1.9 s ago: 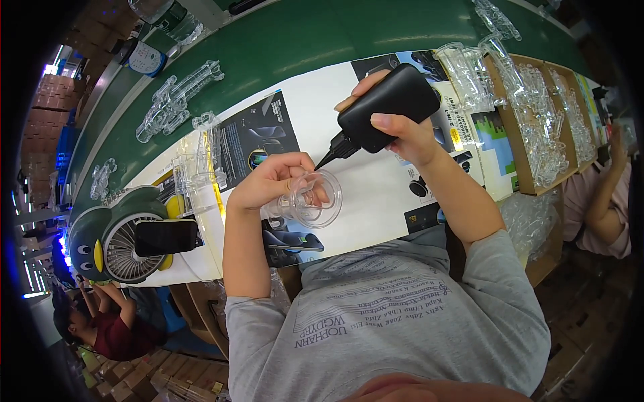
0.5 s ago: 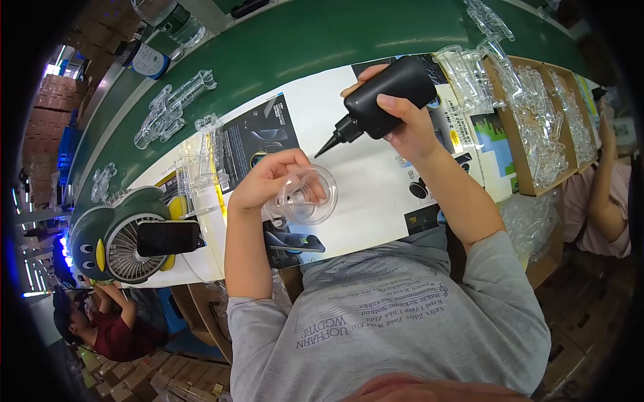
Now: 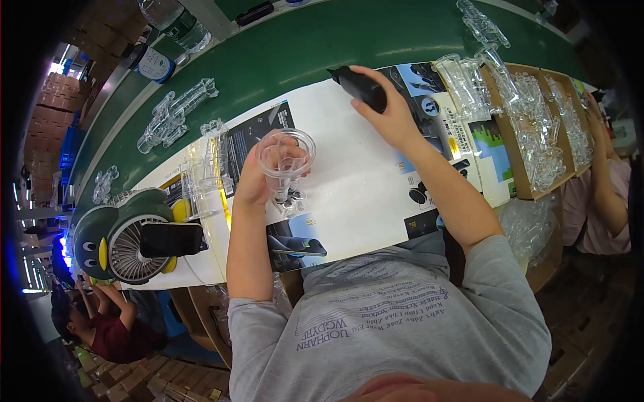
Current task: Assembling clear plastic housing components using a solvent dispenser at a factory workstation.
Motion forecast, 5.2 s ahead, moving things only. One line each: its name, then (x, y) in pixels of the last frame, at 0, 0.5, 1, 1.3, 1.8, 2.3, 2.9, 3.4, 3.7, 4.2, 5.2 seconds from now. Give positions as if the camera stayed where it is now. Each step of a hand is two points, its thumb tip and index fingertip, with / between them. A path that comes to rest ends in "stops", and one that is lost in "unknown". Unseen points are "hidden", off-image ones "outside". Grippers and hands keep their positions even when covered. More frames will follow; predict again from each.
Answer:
black solvent dispenser bottle: (362, 88) (346, 108) (342, 114) (336, 104) stops
clear plastic flanged leg-shaped part: (287, 169) (292, 169) (292, 161) (293, 153) (298, 135) (292, 132) (289, 132) (282, 147) (282, 147) (293, 130) (304, 118)
left hand: (270, 150)/(290, 143) (281, 151)/(295, 142) (282, 143)/(293, 133) (274, 140)/(285, 128) (281, 135)/(271, 116) (269, 130)/(270, 118) (300, 149)/(298, 127) (297, 153)/(285, 128) (300, 149)/(287, 125) (314, 159)/(297, 125) (305, 150)/(291, 120)
right hand: (356, 102)/(356, 71) (374, 119)/(343, 106) (370, 113)/(348, 107) (363, 114)/(347, 105) (340, 135)/(331, 127) (327, 164)/(323, 144) (336, 142)/(330, 131) (344, 139)/(317, 131) (341, 145)/(311, 129) (327, 160)/(318, 130) (326, 153)/(320, 117)

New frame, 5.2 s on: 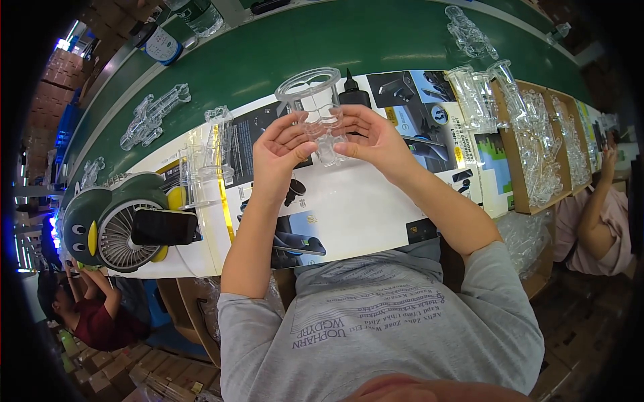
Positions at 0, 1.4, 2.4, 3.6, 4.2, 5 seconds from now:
clear plastic flanged leg-shaped part: (317, 113) (320, 112) (319, 112) (325, 117) (319, 114) (387, 80)
left hand: (315, 145)/(302, 113) (317, 139)/(300, 111) (319, 141)/(306, 117) (323, 144)/(308, 119) (314, 142)/(294, 122) (295, 132)/(282, 114)
right hand: (337, 150)/(333, 113) (339, 146)/(341, 103) (339, 145)/(339, 108) (344, 138)/(363, 120) (346, 132)/(354, 109) (376, 102)/(368, 84)

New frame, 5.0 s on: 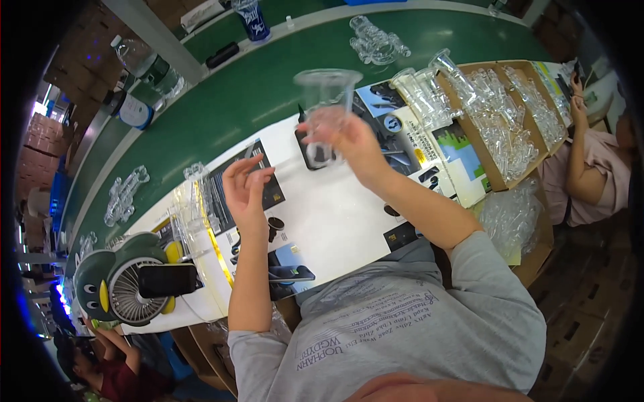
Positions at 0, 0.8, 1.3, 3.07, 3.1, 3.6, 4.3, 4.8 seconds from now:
clear plastic flanged leg-shaped part: (326, 109) (387, 36) (304, 142) (287, 160) stops
clear plastic robot-shaped body housing: (377, 43) (359, 38) (261, 114) (211, 166) stops
left hand: (260, 175)/(246, 161) (261, 166)/(260, 157) (252, 166)/(262, 147) (210, 172)/(201, 155) stops
right hand: (320, 131)/(311, 116) (365, 31)/(363, 33) (306, 165)/(299, 134) (305, 183)/(297, 144) (305, 183)/(297, 144) (303, 186)/(296, 146) stops

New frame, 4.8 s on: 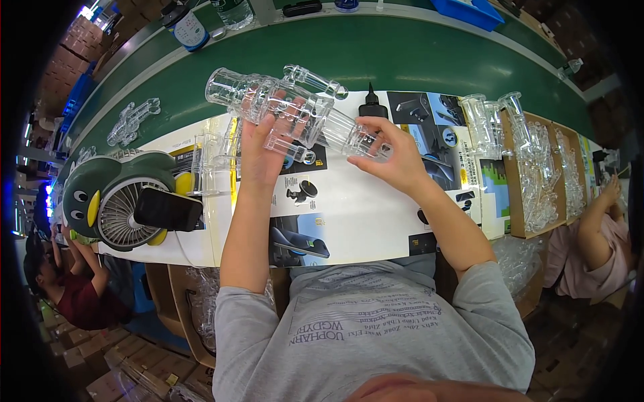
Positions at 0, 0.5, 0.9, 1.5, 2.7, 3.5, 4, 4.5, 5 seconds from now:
clear plastic flanged leg-shaped part: (348, 134) (351, 135) (357, 134) (359, 138) (360, 142) (343, 42) (352, 47) (359, 49) (359, 49)
clear plastic robot-shaped body housing: (274, 105) (280, 103) (292, 102) (293, 108) (290, 115) (292, 49) (310, 48) (287, 51) (287, 51)
clear plastic flanged leg-shaped part: (228, 145) (228, 145) (228, 145) (228, 145) (228, 145) (228, 145) (228, 145) (232, 138) (264, 97)
left hand: (271, 115)/(258, 90) (272, 116)/(271, 94) (274, 118)/(275, 95) (263, 120)/(264, 95) (255, 121)/(267, 93) (279, 107)/(290, 94) (289, 111)/(301, 104) (297, 115)/(309, 112) (308, 116)/(274, 96)
right hand: (355, 164)/(360, 123) (355, 165)/(360, 123) (355, 165)/(361, 124) (354, 167)/(355, 124) (354, 166)/(350, 125) (360, 55)/(360, 31) (374, 57)/(365, 28) (243, 141)/(227, 140) (272, 124)/(275, 80)

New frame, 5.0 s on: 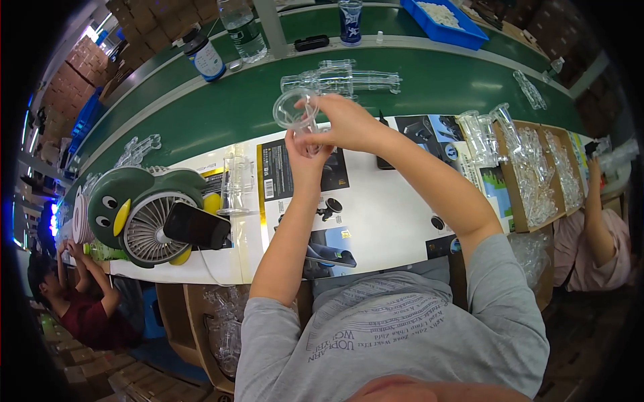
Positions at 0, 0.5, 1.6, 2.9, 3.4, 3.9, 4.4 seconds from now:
black solvent dispenser bottle: (384, 159) (386, 148) (429, 142) (420, 164) (422, 163) (424, 160) (426, 157)
clear plastic flanged leg-shaped part: (301, 121) (317, 145) (335, 139) (340, 149) stops
left hand: (329, 141)/(296, 124) (330, 142)/(310, 127) (349, 159)/(323, 133) (353, 160)/(327, 144) stops
right hand: (302, 146)/(300, 108) (396, 141)/(373, 138) (420, 145)/(420, 121) (410, 177)/(406, 143) (411, 175)/(408, 142) (414, 171)/(411, 138) (416, 167)/(413, 137)

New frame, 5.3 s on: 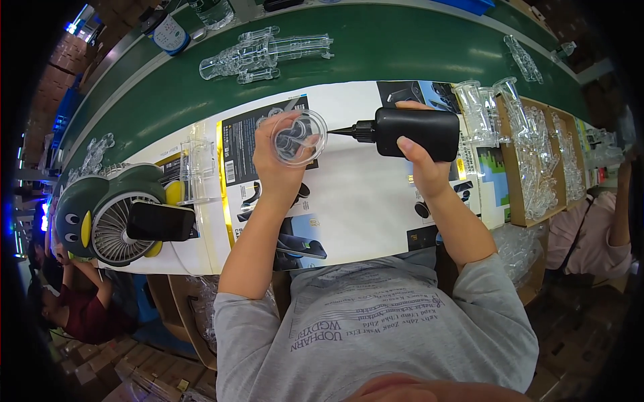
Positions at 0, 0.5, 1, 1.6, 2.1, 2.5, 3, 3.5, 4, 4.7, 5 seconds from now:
left hand: (317, 136)/(291, 117) (315, 137)/(295, 117) (320, 139)/(280, 118) (316, 139)/(278, 115) (318, 139)/(280, 114) (316, 138)/(284, 111) (317, 139)/(287, 105) (316, 146)/(285, 107) (309, 153)/(290, 108) (311, 155)/(292, 108) (309, 158)/(295, 109)
right hand: (401, 144)/(400, 105) (404, 138)/(403, 103) (395, 133)/(395, 106) (401, 139)/(399, 105) (401, 137)/(400, 103) (403, 138)/(398, 104) (405, 130)/(405, 101) (408, 130)/(406, 100) (403, 131)/(404, 103) stops

